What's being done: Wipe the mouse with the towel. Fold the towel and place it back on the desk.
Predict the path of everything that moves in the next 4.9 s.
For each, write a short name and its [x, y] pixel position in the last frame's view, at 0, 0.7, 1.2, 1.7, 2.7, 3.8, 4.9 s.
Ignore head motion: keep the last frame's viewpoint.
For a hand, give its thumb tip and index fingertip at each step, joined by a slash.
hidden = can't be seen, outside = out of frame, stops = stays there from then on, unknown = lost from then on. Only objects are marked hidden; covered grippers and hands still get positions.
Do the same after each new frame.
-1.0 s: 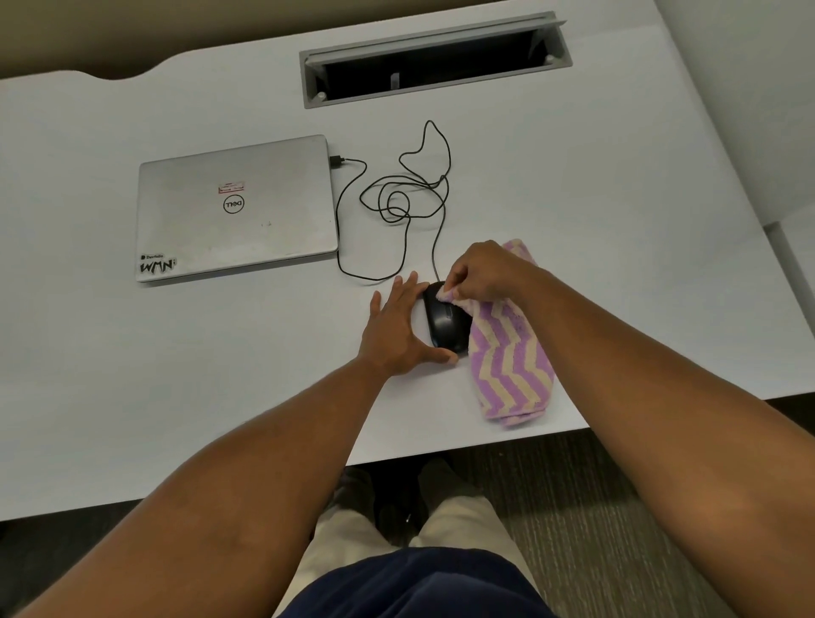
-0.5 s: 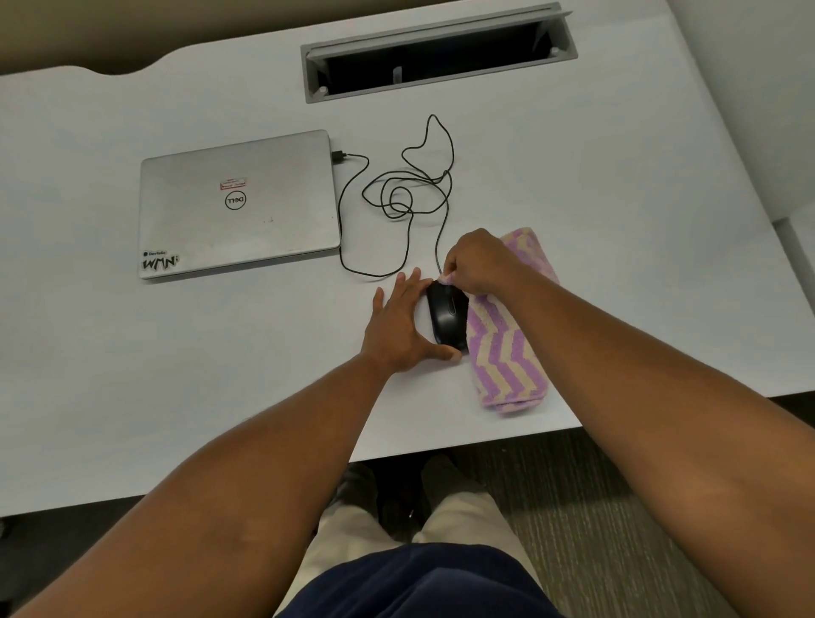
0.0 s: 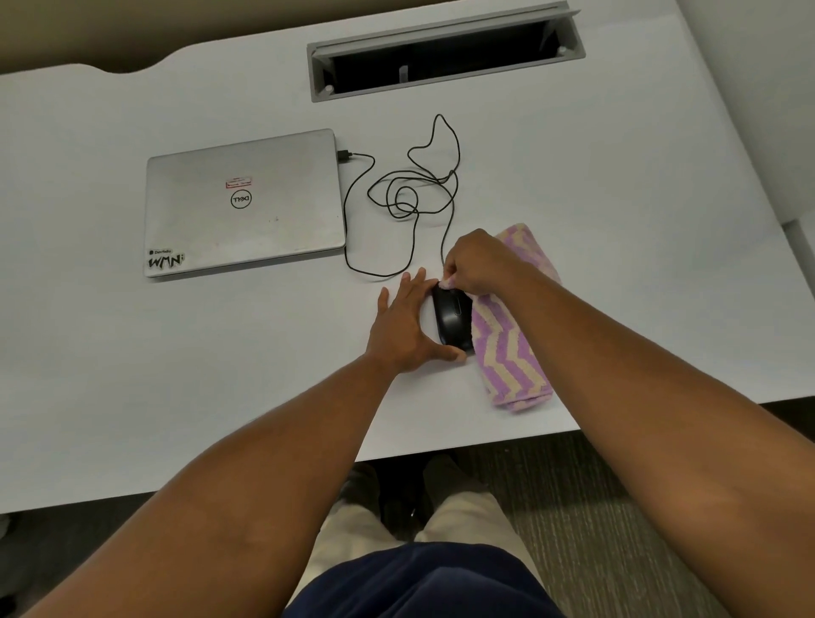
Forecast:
pink and cream zigzag towel: [509, 324] [502, 335] [514, 343] [527, 329] [512, 322] [536, 322] [555, 213]
left hand: [465, 353]/[433, 279] [465, 355]/[428, 271] [466, 354]/[433, 277] [463, 352]/[430, 277] [464, 353]/[431, 277] [475, 345]/[425, 266] [561, 152]/[571, 132]
right hand: [439, 280]/[447, 274] [446, 323]/[439, 319] [467, 344]/[457, 329] [463, 289]/[463, 285] [446, 275]/[454, 274] [478, 246]/[481, 248] [627, 87]/[607, 132]

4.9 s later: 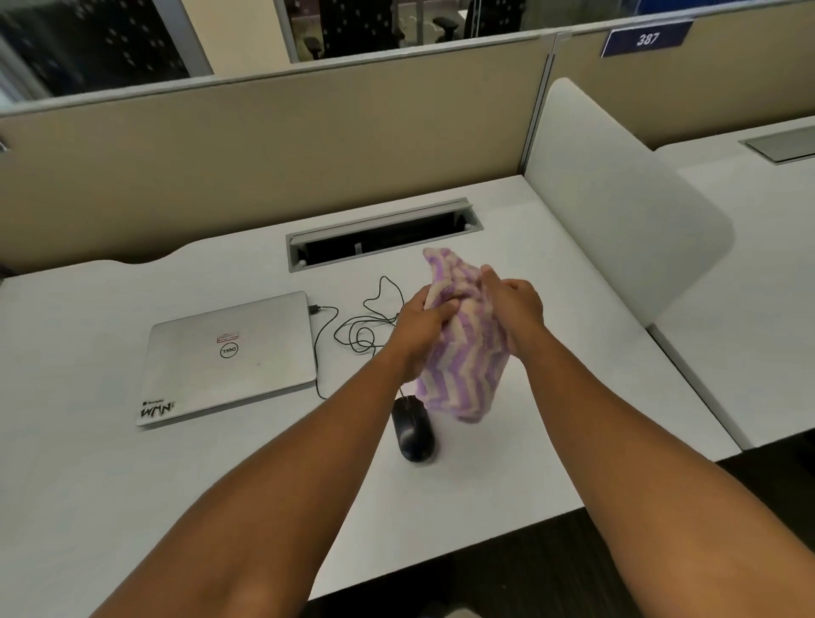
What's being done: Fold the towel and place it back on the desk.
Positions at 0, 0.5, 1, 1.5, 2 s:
pink and cream zigzag towel: [463, 342] [462, 332] [485, 356] [482, 349] [476, 362]
left hand: [456, 304]/[460, 291] [445, 288]/[447, 284] [471, 367]/[459, 340] [477, 366]/[462, 334] [491, 387]/[449, 322]
right hand: [485, 265]/[487, 286] [476, 303]/[472, 309] [498, 325]/[512, 304] [500, 330]/[511, 307] [487, 350]/[494, 324]

